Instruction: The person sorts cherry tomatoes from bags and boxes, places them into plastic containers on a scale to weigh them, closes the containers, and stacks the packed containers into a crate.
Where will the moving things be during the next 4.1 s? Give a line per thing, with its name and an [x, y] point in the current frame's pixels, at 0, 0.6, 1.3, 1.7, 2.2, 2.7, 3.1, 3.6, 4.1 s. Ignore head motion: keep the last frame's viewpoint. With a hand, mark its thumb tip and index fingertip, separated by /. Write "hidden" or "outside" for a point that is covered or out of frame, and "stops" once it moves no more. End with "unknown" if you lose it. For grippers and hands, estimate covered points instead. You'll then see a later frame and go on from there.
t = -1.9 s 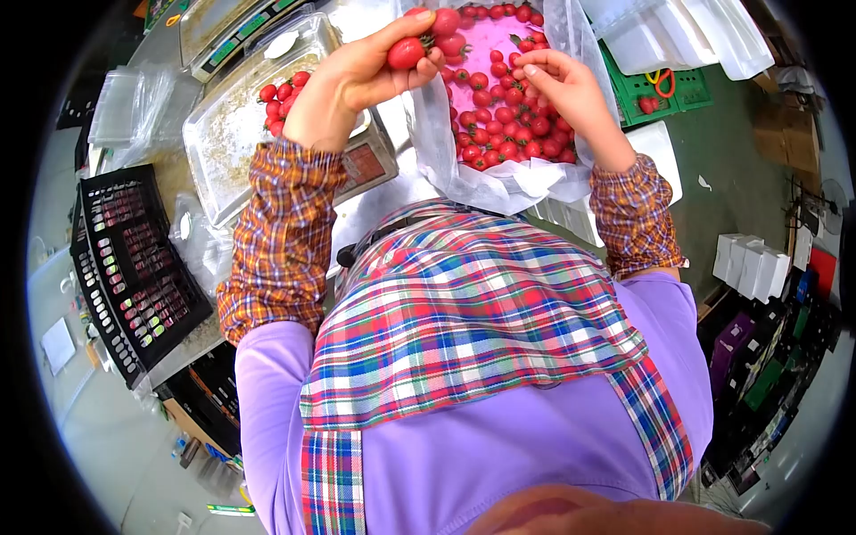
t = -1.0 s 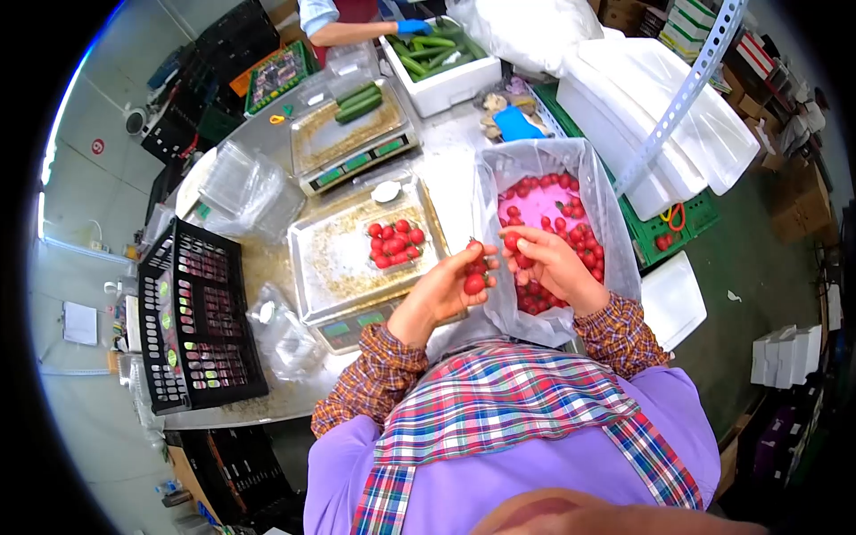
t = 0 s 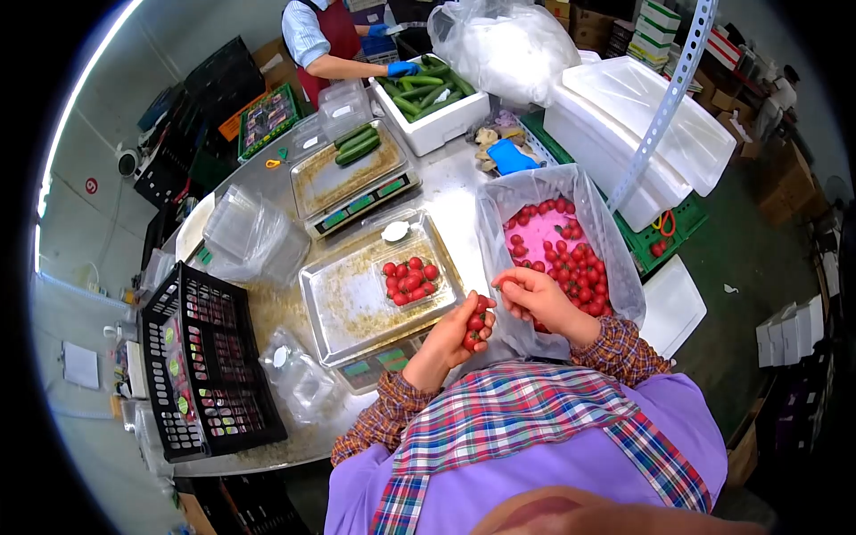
handful of cherry tomatoes: [476, 324] [366, 263] [415, 264] hidden hidden hidden hidden hidden hidden
handful of cherry tomatoes: [512, 288] [432, 242] hidden hidden hidden hidden hidden hidden hidden
handful of cherry tomatoes: hidden hidden hidden [518, 263] [517, 274] [526, 255] [506, 291] [582, 297] [588, 310]
left hand: [471, 292]/[491, 304] [369, 259]/[369, 238] [427, 269]/[418, 260] [450, 288]/[446, 274] [468, 322]/[469, 309] [459, 309]/[457, 296] [487, 282]/[510, 289] [539, 289]/[552, 297] [560, 294]/[570, 313]
right hand: [505, 288]/[494, 285] [435, 259]/[420, 232] [529, 251]/[530, 235] [516, 275]/[524, 265] [515, 291]/[519, 277] [518, 261]/[513, 251] [504, 308]/[497, 285] [578, 301]/[576, 287] [599, 308]/[589, 294]

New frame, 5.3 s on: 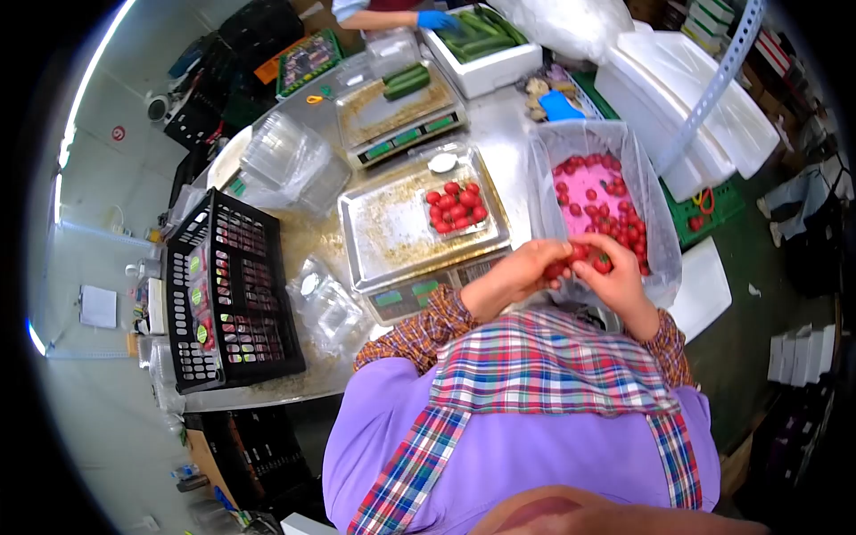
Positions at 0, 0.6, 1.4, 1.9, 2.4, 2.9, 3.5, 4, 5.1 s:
handful of cherry tomatoes: [578, 262] [520, 205] [499, 166] [468, 177] [455, 198] hidden hidden hidden hidden
left hand: [568, 246]/[577, 254] [439, 195]/[441, 183] [337, 208]/[337, 197] [317, 270]/[319, 259] [407, 306]/[412, 298] [465, 335]/[469, 330] [457, 322]/[457, 312] [442, 222]/[432, 210] [465, 219]/[458, 209]
right hand: [578, 264]/[579, 242] [521, 203]/[506, 187] [499, 146]/[494, 161] [469, 181]/[462, 177] [456, 208]/[446, 191] [524, 120]/[495, 120] [483, 195]/[477, 189] [476, 200]/[478, 189] [484, 209]/[485, 198]

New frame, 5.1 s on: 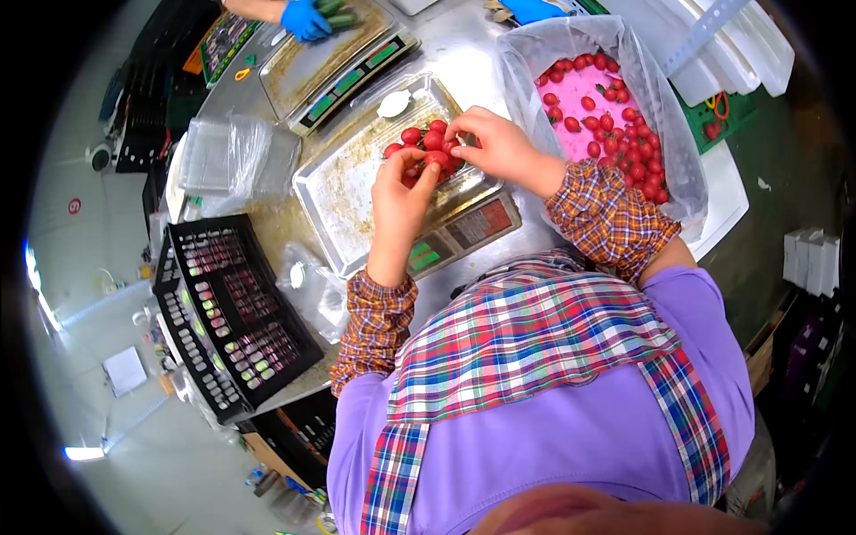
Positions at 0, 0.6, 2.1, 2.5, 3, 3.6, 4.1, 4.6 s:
clear plastic clamshell container: [415, 139] [413, 143] [396, 171] [185, 302] [237, 380] [238, 380] [239, 373] [236, 370]
left hand: [435, 166]/[424, 156] [341, 110]/[345, 112] [358, 235]/[347, 177] [172, 321]/[175, 319] [218, 388]/[218, 389] [213, 391]/[214, 392] [228, 376]/[224, 382] [234, 375]/[230, 379]
right hand: [454, 149]/[452, 136] [465, 122]/[461, 107] [438, 229]/[425, 188] [437, 178]/[429, 162] [445, 180]/[439, 169] [442, 177]/[437, 167] [449, 174]/[442, 166] [454, 157]/[448, 148]

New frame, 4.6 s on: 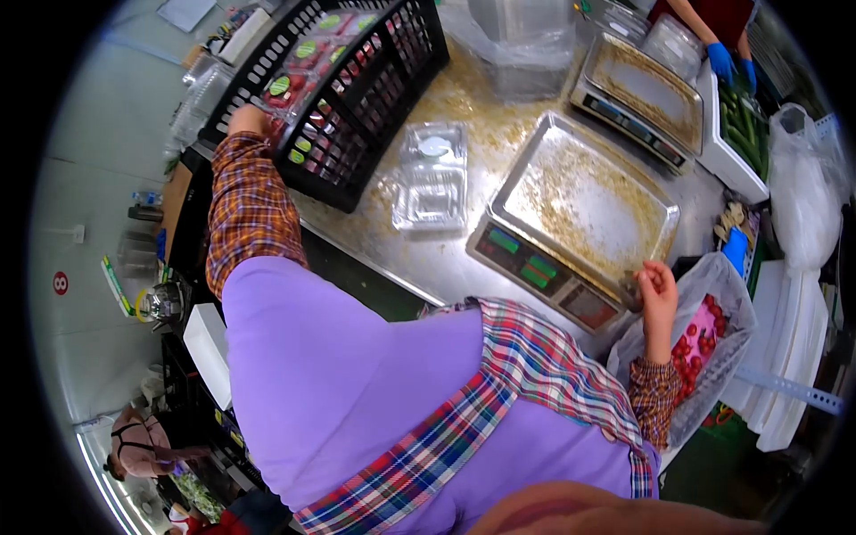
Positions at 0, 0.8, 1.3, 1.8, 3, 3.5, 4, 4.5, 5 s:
clear plastic clamshell container: [432, 177] [438, 184] [435, 165] [623, 225] [630, 222] stops
left hand: [264, 128]/[255, 126] [435, 238]/[433, 229] [435, 194]/[427, 189] [616, 273]/[622, 258] [638, 360]/[651, 349] unknown
right hand: [644, 273]/[646, 264] [656, 279]/[652, 267] [694, 336]/[703, 324] [665, 351]/[672, 338] [705, 349]/[706, 347] unknown

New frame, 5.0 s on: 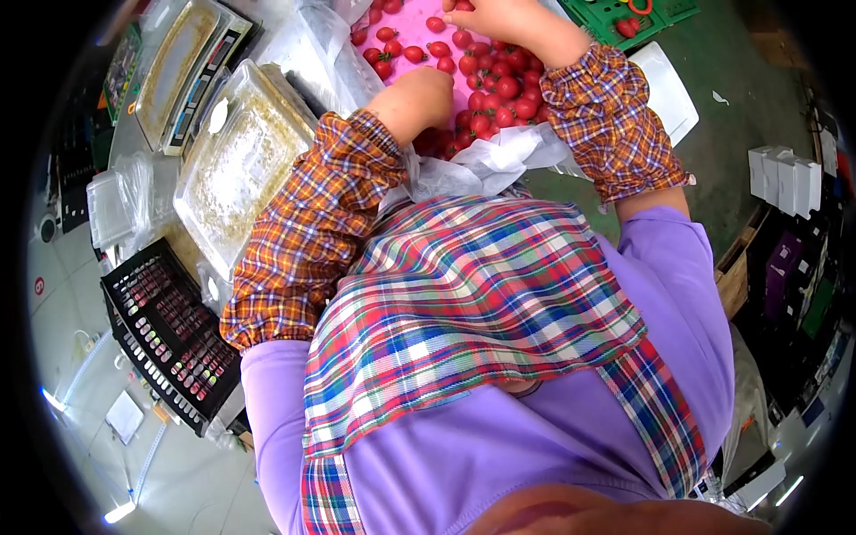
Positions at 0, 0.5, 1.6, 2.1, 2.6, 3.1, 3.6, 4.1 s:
handful of cherry tomatoes: [431, 136] [421, 60] [391, 44] [329, 69] [231, 166] [241, 152] stops
handful of cherry tomatoes: [463, 7] outside [462, 35] [428, 29] [429, 33] [313, 172] [299, 246] hidden
red cherry tomato: hidden hidden hidden hidden hidden [334, 217] [358, 206] [378, 208]
left hand: [439, 116]/[437, 103] [435, 25]/[442, 30] [384, 22]/[390, 10] [299, 47]/[338, 36] [222, 163]/[213, 145] [286, 127]/[319, 119] [287, 210]/[309, 220] [387, 209]/[374, 200]
right hand: [447, 16]/[453, 6] [433, 2]/[432, 1] [425, 22]/[403, 22] [406, 31]/[390, 30] outside/[398, 25] [313, 191]/[278, 174] [408, 29]/[405, 22] [377, 19]/[364, 1]

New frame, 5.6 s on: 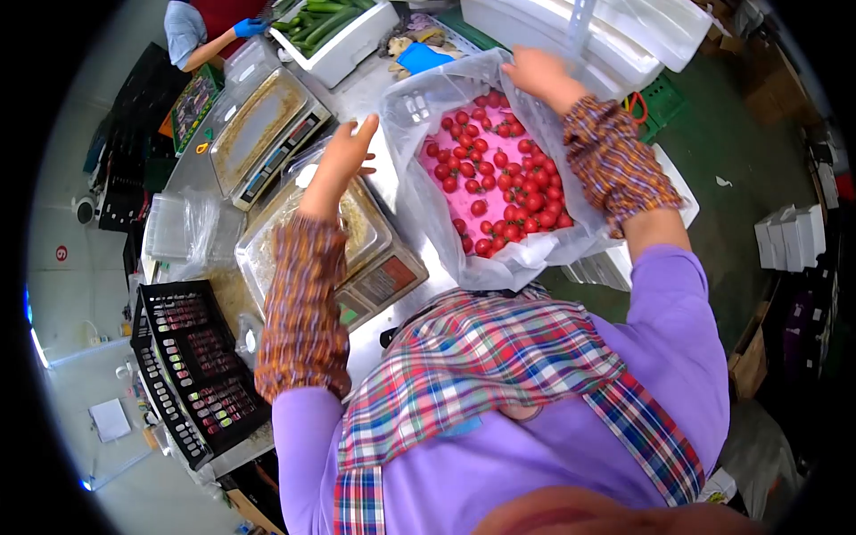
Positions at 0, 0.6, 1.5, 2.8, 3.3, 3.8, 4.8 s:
translucent plastic bag of cherry tomatoes: [492, 171] [489, 171] [535, 209] [522, 220] [552, 234] [519, 201] [288, 79]
left hand: [373, 118]/[366, 131] [362, 104]/[374, 108] [479, 226]/[502, 196] [450, 212]/[458, 183] [506, 286]/[528, 224] [466, 187]/[471, 151] [125, 33]/[137, 19]
right hand: [505, 65]/[517, 62] [519, 54]/[519, 54] [522, 211]/[526, 171] [521, 301]/[510, 296] [493, 255]/[484, 246] [528, 313]/[532, 275] [533, 262]/[535, 256]

